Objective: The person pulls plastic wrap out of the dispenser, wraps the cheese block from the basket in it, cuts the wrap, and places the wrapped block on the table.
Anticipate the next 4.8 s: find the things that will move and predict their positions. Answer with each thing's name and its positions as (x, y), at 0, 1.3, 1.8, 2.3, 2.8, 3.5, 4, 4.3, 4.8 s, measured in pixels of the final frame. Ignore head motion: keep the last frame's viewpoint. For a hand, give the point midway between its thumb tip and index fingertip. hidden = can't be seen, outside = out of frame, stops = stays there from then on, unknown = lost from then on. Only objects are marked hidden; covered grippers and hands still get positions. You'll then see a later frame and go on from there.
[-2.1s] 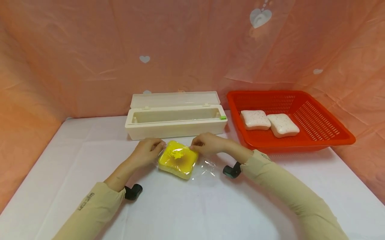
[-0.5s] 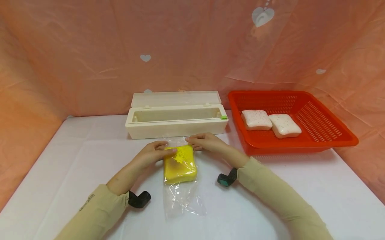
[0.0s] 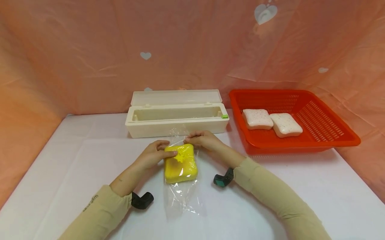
clear plastic wrap sheet: (182, 173) (183, 179) (184, 180) (183, 173) (181, 165) (182, 162) (183, 164) (183, 165) (183, 162)
left hand: (171, 148) (175, 155) (175, 161) (172, 167) (176, 164) (177, 168) (174, 163) (172, 164) (170, 160)
right hand: (183, 141) (188, 148) (190, 158) (190, 167) (185, 164) (191, 166) (191, 163) (192, 164) (192, 158)

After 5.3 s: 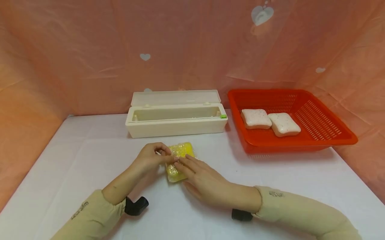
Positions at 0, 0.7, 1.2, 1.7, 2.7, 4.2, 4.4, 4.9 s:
left hand: (171, 157) (175, 163) (175, 169) (178, 172) unknown
right hand: (177, 175) (180, 173) (183, 174) (187, 170) unknown

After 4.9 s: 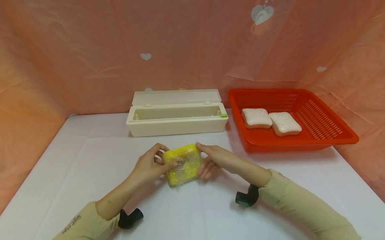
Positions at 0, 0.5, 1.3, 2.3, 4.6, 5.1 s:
yellow cheese block: (183, 164) (183, 160) (179, 162) (169, 165) (59, 159) (57, 161)
clear plastic wrap sheet: (183, 165) (183, 162) (179, 163) (169, 165) (60, 160) (58, 161)
left hand: (171, 159) (171, 163) (168, 160) (157, 156) unknown
right hand: (192, 150) (194, 149) (188, 153) (176, 153) (75, 155) (79, 159)

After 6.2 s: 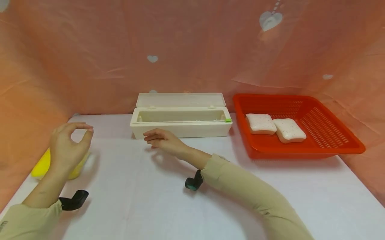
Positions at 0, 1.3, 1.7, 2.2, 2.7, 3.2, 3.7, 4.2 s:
clear plastic wrap sheet: hidden hidden hidden hidden (192, 122) (191, 119) (188, 113) (187, 110)
left hand: (88, 128) (145, 120) (155, 120) (164, 120) (166, 121) (163, 119) (159, 110) (156, 103)
right hand: (145, 139) (207, 126) (215, 119) (216, 119) (214, 120) (214, 117) (214, 109) (214, 103)

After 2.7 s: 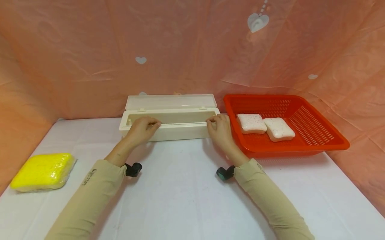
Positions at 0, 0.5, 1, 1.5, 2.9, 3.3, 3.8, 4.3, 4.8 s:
clear plastic wrap sheet: (183, 123) (182, 120) (179, 115) (178, 112) (172, 111) (171, 107) (172, 100) (171, 95) (171, 92)
left hand: (157, 124) (154, 121) (149, 112) (147, 106) (130, 111) (123, 96) (121, 85) (115, 76) (111, 69)
right hand: (206, 122) (205, 118) (205, 110) (205, 104) (207, 95) (208, 92) (215, 87) (218, 79) (222, 73)

